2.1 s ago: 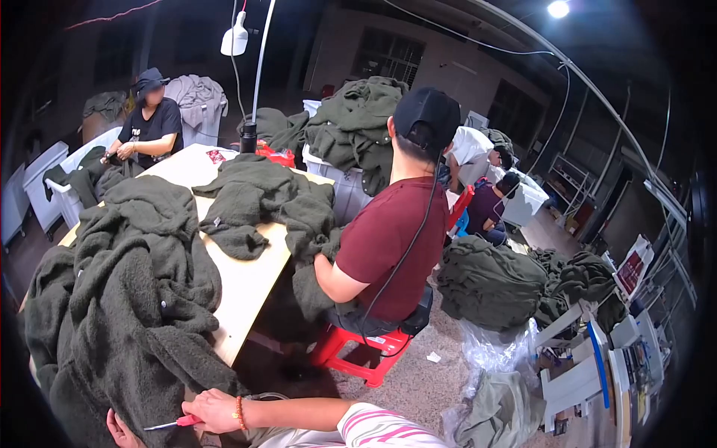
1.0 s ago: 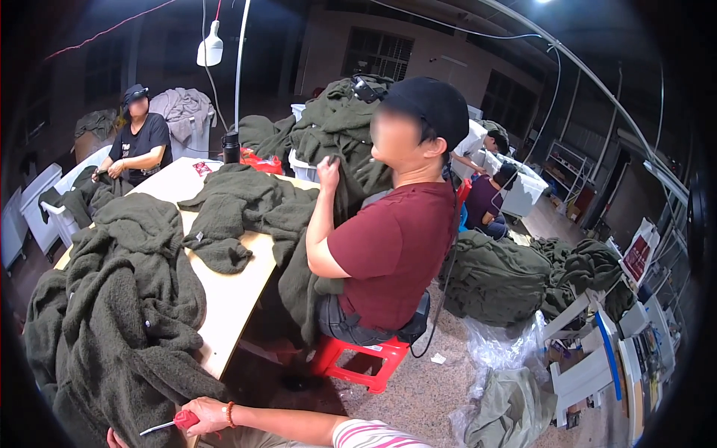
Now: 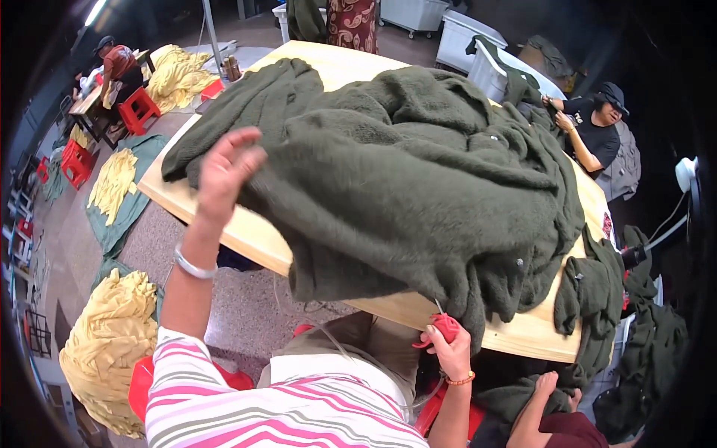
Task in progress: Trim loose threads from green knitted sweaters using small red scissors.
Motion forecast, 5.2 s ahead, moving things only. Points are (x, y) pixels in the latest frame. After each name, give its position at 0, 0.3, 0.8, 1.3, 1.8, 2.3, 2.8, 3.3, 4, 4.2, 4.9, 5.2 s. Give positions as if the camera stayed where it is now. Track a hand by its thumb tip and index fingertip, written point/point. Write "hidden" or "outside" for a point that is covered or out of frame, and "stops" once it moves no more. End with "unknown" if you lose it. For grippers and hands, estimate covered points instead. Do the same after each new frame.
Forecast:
red air blow gun: (445, 327) (450, 331) (461, 344) (457, 324) (583, 313) (640, 298) (549, 311) (545, 305) (537, 295) (530, 287) (530, 297) (530, 301)
green knitted sweater: (375, 213) (395, 227) (391, 217) (490, 179) (557, 207) (663, 260) (623, 276) stops
green knitted sweater: hidden hidden hidden hidden hidden (546, 229) (546, 229) (509, 195) (442, 142) (417, 180) (415, 171) (402, 147)
left hand: (261, 153)/(257, 131) (316, 290)/(296, 243) (308, 223)/(315, 200) (499, 150)/(520, 31) (674, 132)/(658, 105) (648, 224)/(640, 193) (495, 277)/(523, 246) (467, 273)/(489, 266) (282, 59)/(295, 64) (330, 176)/(325, 140) (389, 114)/(393, 109) (314, 59)/(304, 66)
right hand: (432, 327)/(431, 322) (437, 331)/(438, 328) (447, 347)/(448, 341) (449, 335)/(455, 320) (508, 313)/(508, 273) (637, 285)/(633, 294) (542, 308)/(540, 312) (535, 301)/(535, 299) (525, 293)/(526, 288) (519, 287)/(520, 282) (517, 296)/(518, 289) (518, 299)/(519, 291)

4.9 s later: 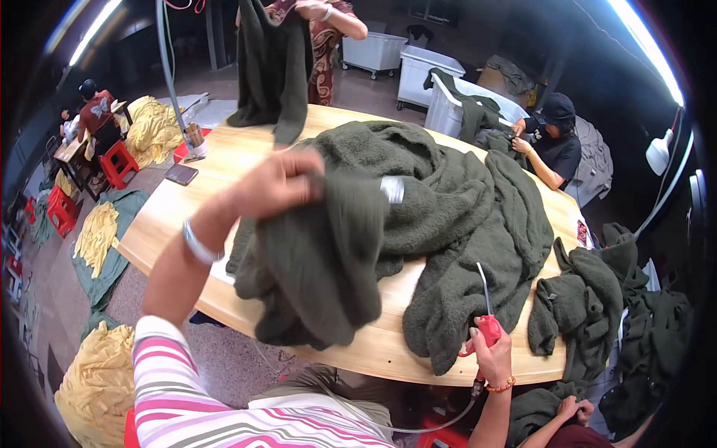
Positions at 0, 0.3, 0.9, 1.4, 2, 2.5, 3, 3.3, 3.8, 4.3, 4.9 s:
red air blow gun: (488, 329) (489, 333) (476, 330) (405, 270) (501, 235) (521, 294) (479, 307) (445, 307) (446, 318) (420, 313) (418, 322)
green knitted sweater: (336, 235) (340, 205) (329, 210) (336, 211) (325, 198) (418, 211) (406, 226) (408, 227) (375, 220) (372, 219) (363, 210)
left hand: (309, 184)/(313, 178) (250, 131)/(245, 136) (267, 128)/(263, 117) (273, 256)/(275, 261) (201, 160)/(203, 162) (338, 163)/(333, 131) (297, 211)/(306, 187) (285, 202)/(295, 187) (297, 248)/(322, 256) (352, 226)/(351, 223) (364, 244)/(367, 235)
right hand: (474, 331)/(475, 323) (475, 334)/(476, 326) (461, 330)/(462, 322) (389, 274)/(404, 252) (470, 230)/(473, 234) (507, 287)/(509, 294) (465, 307)/(466, 300) (433, 310)/(437, 302) (429, 321)/(431, 313) (406, 320)/(415, 308) (405, 327)/(414, 319)

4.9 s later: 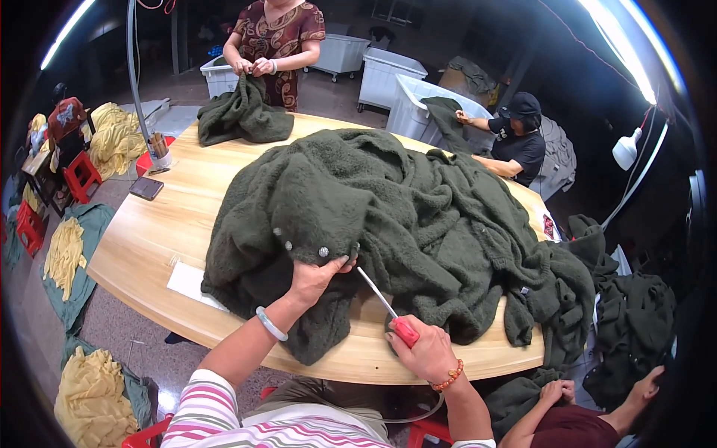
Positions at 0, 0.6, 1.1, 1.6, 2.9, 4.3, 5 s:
red air blow gun: (403, 330) (383, 340) (382, 353) (369, 358) (417, 349) (427, 334) (444, 334)
green knitted sweater: (342, 224) (325, 230) (331, 244) (326, 243) (320, 279) (356, 290) (352, 288)
left hand: (344, 257)/(346, 248) (298, 274)/(298, 255) (313, 289)/(319, 285) (265, 289)/(275, 282) (289, 330)/(290, 326) (372, 341)/(369, 323) (354, 333)/(363, 321)
right hand: (392, 336)/(399, 327) (371, 348)/(380, 338) (369, 361)/(379, 352) (359, 365)/(367, 355) (401, 352)/(407, 343) (412, 337)/(417, 326) (428, 335)/(429, 327)

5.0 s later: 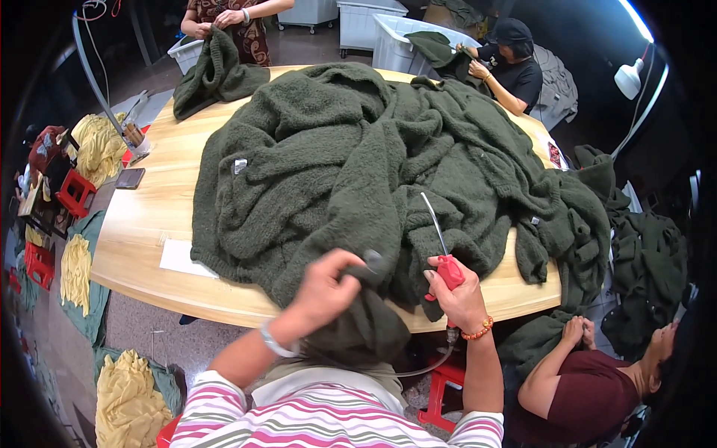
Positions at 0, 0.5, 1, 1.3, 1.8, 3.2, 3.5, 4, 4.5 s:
red air blow gun: (448, 272) (427, 267) (398, 277) (395, 272) (421, 277) (468, 300) (435, 274) (457, 230) (424, 177)
green knitted sweater: (342, 230) (300, 229) (297, 229) (260, 213) (303, 204) (417, 248) (393, 244) (387, 236) (392, 191)
left hand: (347, 279)/(355, 264) (201, 246)/(185, 225) (199, 255)/(207, 233) (80, 138)/(86, 134) (251, 272)/(206, 217) (342, 256)/(348, 242) (334, 278)/(330, 248) (401, 324)/(420, 306) (378, 157)/(371, 158)
right hand: (429, 274)/(431, 265) (409, 273)/(409, 261) (379, 286)/(382, 267) (376, 279)/(382, 256) (404, 281)/(409, 260) (452, 298)/(457, 281) (418, 279)/(423, 262) (435, 231)/(440, 218) (406, 178)/(412, 171)

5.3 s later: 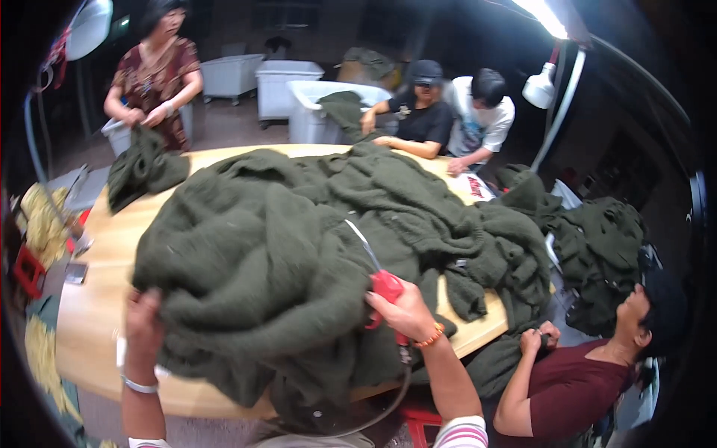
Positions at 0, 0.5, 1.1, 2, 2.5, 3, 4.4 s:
red air blow gun: (384, 288) (362, 363) (277, 404) (266, 404) (285, 378) (294, 370) (300, 360)
green knitted sweater: (269, 274) (264, 324) (264, 331) (292, 313) (277, 313) (274, 315) (293, 309)
left hand: (160, 290)/(168, 274) (216, 361)/(221, 346) (213, 361)/(216, 359) (210, 338)/(210, 327) (224, 329)/(224, 328) (231, 312)/(232, 304) (231, 314)/(234, 309)
right hand: (370, 293)/(371, 282) (348, 367)/(348, 349) (274, 411)/(276, 399) (269, 407)/(276, 398) (282, 388)/(289, 378) (285, 380)/(291, 366) (291, 372)/(303, 359)

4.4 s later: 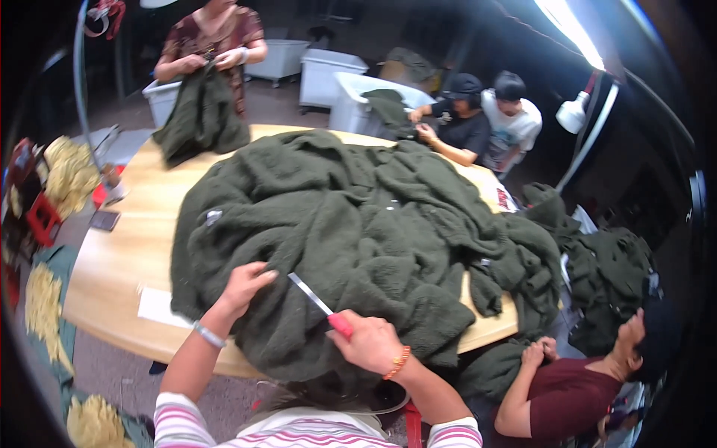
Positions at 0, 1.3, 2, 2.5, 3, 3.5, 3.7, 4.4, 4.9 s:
red air blow gun: (339, 324) (325, 363) (328, 337) (338, 324) (379, 283) (391, 288) stops
green knitted sweater: (330, 280) (322, 284) (336, 277) (340, 276) (346, 278) (354, 280) stops
left hand: (273, 276)/(276, 273) (245, 310)/(248, 313) (277, 274)/(279, 273) (273, 294)/(275, 300) (329, 289)/(327, 281) (320, 283)/(319, 278) (322, 283)/(321, 277) stops
right hand: (330, 334)/(341, 323) (324, 371)/(330, 360) (328, 348)/(338, 338) (329, 334)/(334, 323) (364, 283)/(362, 288) (385, 286)/(372, 281) (391, 287)/(376, 280) (391, 296)/(380, 279) (393, 294)/(383, 280)

